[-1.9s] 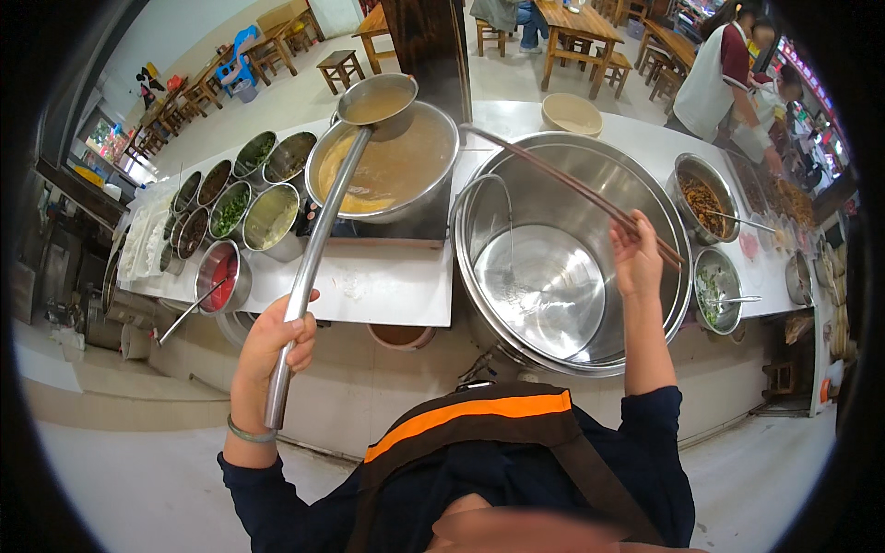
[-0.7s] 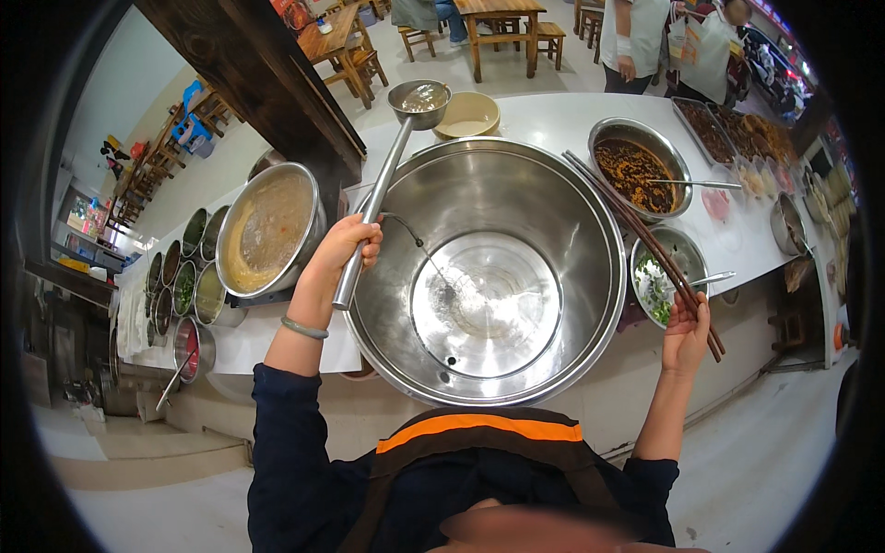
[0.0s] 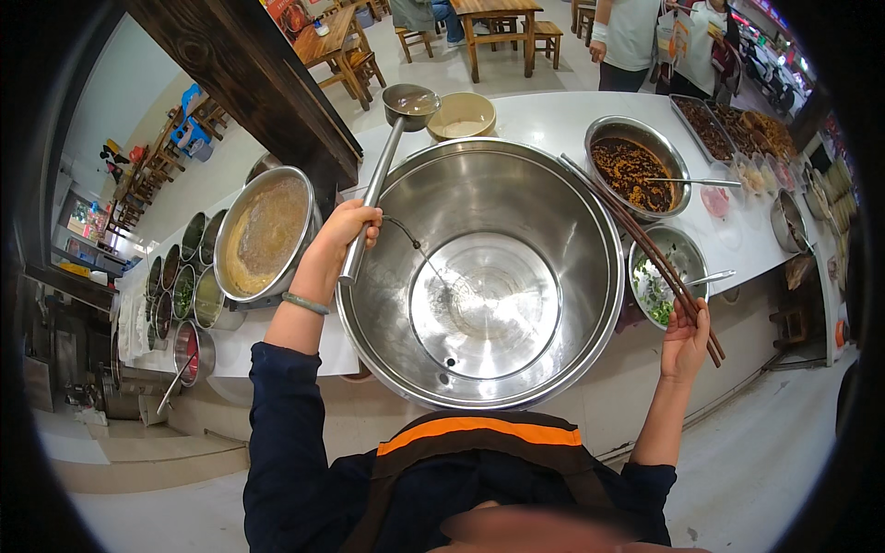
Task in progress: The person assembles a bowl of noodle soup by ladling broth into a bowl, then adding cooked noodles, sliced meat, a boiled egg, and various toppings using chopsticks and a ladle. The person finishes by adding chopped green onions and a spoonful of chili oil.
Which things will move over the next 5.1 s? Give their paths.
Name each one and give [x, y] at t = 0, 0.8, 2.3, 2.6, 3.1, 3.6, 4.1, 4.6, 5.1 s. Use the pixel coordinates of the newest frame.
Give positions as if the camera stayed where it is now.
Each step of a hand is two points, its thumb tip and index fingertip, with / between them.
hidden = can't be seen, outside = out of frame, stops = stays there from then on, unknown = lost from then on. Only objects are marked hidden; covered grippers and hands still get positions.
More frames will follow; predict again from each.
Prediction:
long-handled steel ladle: [384, 163] [381, 162] [396, 152] [405, 151] [381, 175] [240, 289] [238, 314] [252, 309] [245, 298]
pair of long wooden chopsticks: [653, 253] [650, 254] [644, 259] [642, 261] [635, 255] [580, 234] [501, 236] [499, 243] [456, 255]
left hand: [380, 211]/[377, 212] [376, 209]/[372, 210] [374, 208]/[372, 198] [367, 209]/[369, 190] [379, 222]/[388, 214] [261, 416]/[271, 378] [260, 381]/[265, 361] [236, 359]/[262, 346] [236, 329]/[232, 309]
right hand: [702, 313]/[699, 297] [701, 313]/[697, 298] [694, 316]/[690, 299] [693, 317]/[689, 301] [692, 315]/[687, 298] [652, 286]/[642, 269] [589, 284]/[576, 266] [585, 288]/[571, 272] [536, 310]/[521, 291]

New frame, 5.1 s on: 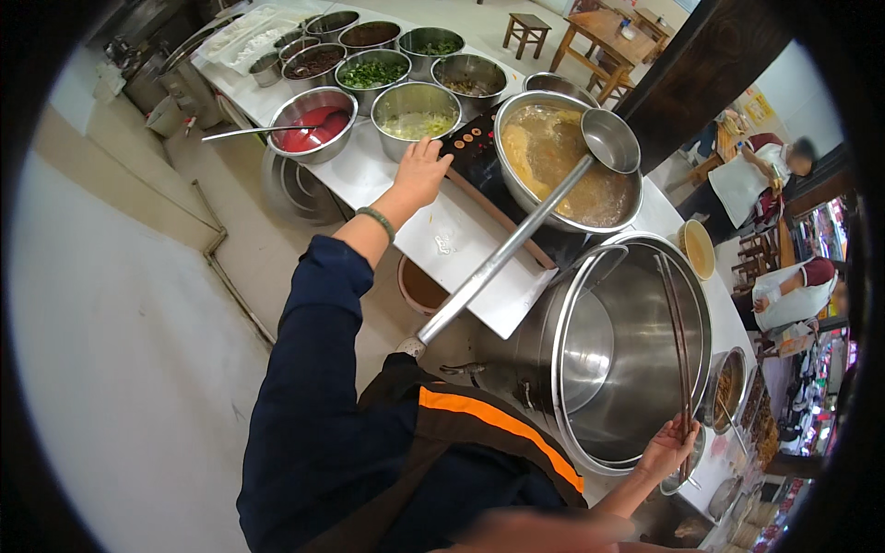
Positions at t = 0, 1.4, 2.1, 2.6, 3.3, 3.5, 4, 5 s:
pair of long wooden chopsticks: [682, 362] [652, 383] [649, 381] [650, 394] [630, 537] [632, 545] outside [698, 534]
left hand: [430, 175]/[449, 156] [494, 116]/[506, 100] [503, 122]/[514, 107] [477, 87]/[478, 80] [414, 373]/[403, 368] [542, 451]/[531, 452] [639, 491]/[634, 490] [734, 317]/[731, 316]
right hand: [693, 434]/[694, 418] [668, 459]/[670, 442] [664, 459]/[667, 442] [657, 479]/[660, 464] outside outside outside outside

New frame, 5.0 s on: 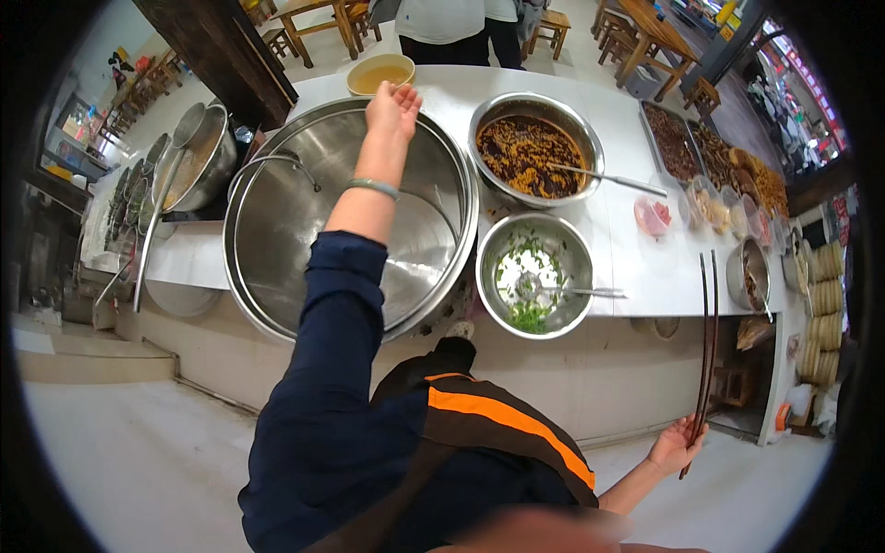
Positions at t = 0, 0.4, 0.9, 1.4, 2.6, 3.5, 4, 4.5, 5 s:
pair of long wooden chopsticks: [709, 362] [724, 335] [712, 323] [703, 312] [700, 346] [737, 376] [750, 340] [751, 281] [755, 265]
tan paper bowl: [380, 75] [382, 78] [379, 83] [385, 84] [423, 69] [678, 291] [702, 284] [710, 274] [711, 269]
left hand: [384, 84]/[395, 86] [419, 77]/[418, 81] [401, 87]/[403, 96] [399, 90]/[402, 94] [406, 89]/[411, 92] [638, 295]/[634, 298] [673, 290]/[670, 296] [681, 288]/[677, 291] [683, 289]/[679, 287]
right hand: [702, 437]/[705, 424] [728, 407]/[730, 393] [732, 394]/[731, 384] [728, 381]/[724, 371] [710, 408]/[711, 398] [730, 437]/[734, 427] [753, 398]/[755, 389] [778, 327]/[776, 319] [783, 299]/[781, 292]

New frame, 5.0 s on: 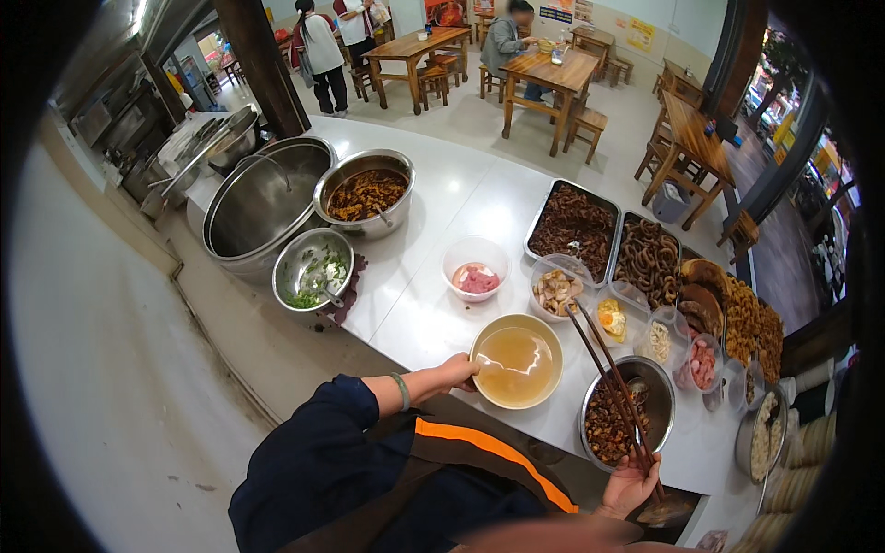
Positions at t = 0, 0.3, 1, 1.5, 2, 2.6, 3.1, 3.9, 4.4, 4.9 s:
pair of long wooden chopsticks: [618, 394] [617, 390] [600, 369] [588, 355] [566, 339] [571, 341] [563, 338] [526, 384] [556, 391] [597, 418]
left hand: [478, 372]/[484, 373] [484, 368]/[489, 371] [489, 358]/[492, 366] [456, 361]/[459, 368] [392, 424]/[401, 417] [397, 383]/[394, 393] [421, 372]/[424, 363] [538, 378]/[561, 391] [470, 402]/[482, 390] [429, 376]/[433, 375]
right hand: [659, 464]/[657, 451] [657, 461]/[655, 448] [647, 440]/[646, 426] [638, 424]/[634, 411] [625, 407]/[619, 392] [625, 410]/[620, 394] [623, 411]/[620, 395] [608, 433]/[600, 422] [621, 447]/[612, 434] [635, 467]/[630, 449]

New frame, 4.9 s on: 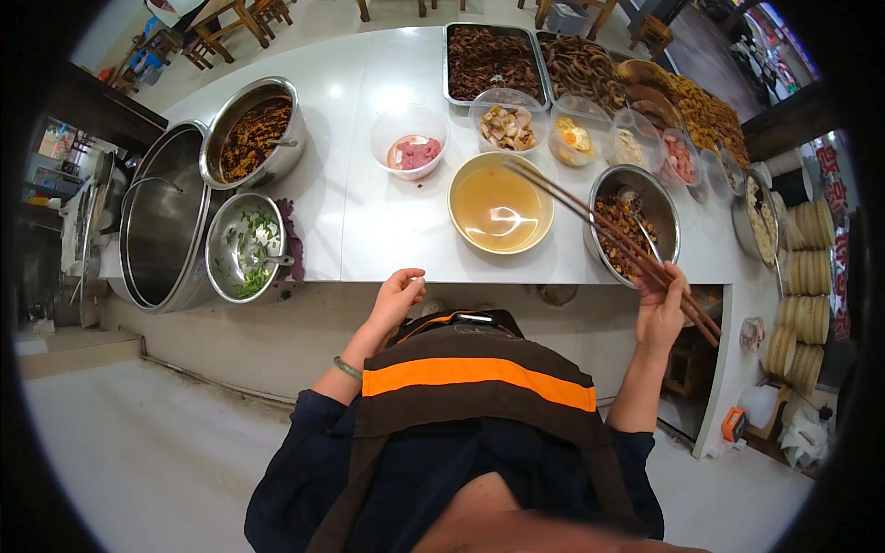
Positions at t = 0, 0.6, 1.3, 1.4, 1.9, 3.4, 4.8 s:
pair of long wooden chopsticks: [619, 242] [633, 135] [595, 96] [591, 98] [603, 106] [614, 125] [607, 137]
left hand: [422, 279]/[424, 274] [428, 241]/[429, 239] [445, 196]/[441, 190] [460, 167]/[450, 155] [475, 142]/[459, 130] stops
right hand: [681, 280]/[666, 263] [676, 136]/[660, 131] [617, 81]/[605, 84] [611, 83]/[600, 87] [625, 92]/[614, 98] [623, 111]/[618, 117] [625, 125]/[618, 128]

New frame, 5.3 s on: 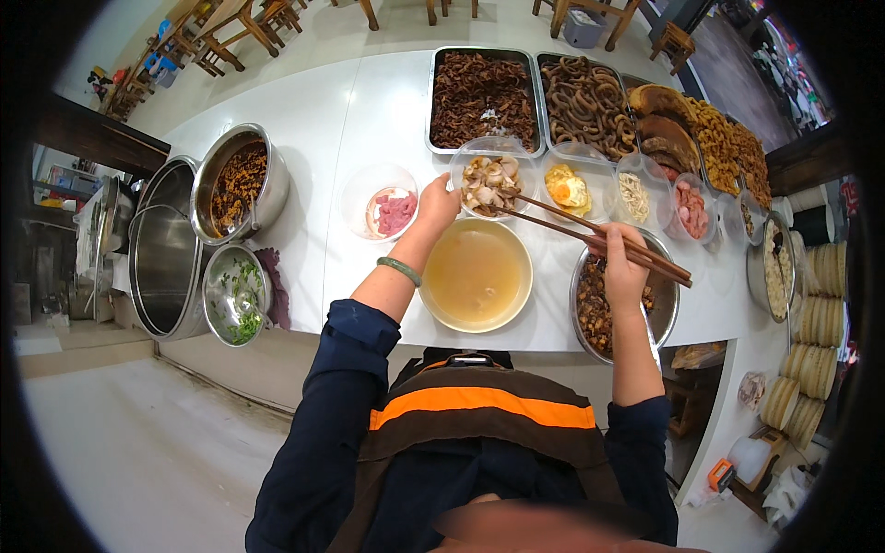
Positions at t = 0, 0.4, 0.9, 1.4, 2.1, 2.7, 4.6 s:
pair of long wooden chopsticks: [595, 234] [587, 224] [591, 238] [591, 232] [569, 237] [635, 211] [610, 243]
left hand: [458, 192]/[447, 176] [457, 191]/[446, 175] [459, 191]/[447, 174] [459, 191]/[449, 177] [460, 193]/[447, 176] [465, 187]/[457, 191] [383, 312]/[384, 307]
right hand: [613, 230]/[604, 230] [601, 216]/[593, 219] [630, 243]/[619, 242] [620, 236]/[610, 233] [578, 235]/[575, 234] [706, 260]/[695, 249] [647, 258]/[636, 251]

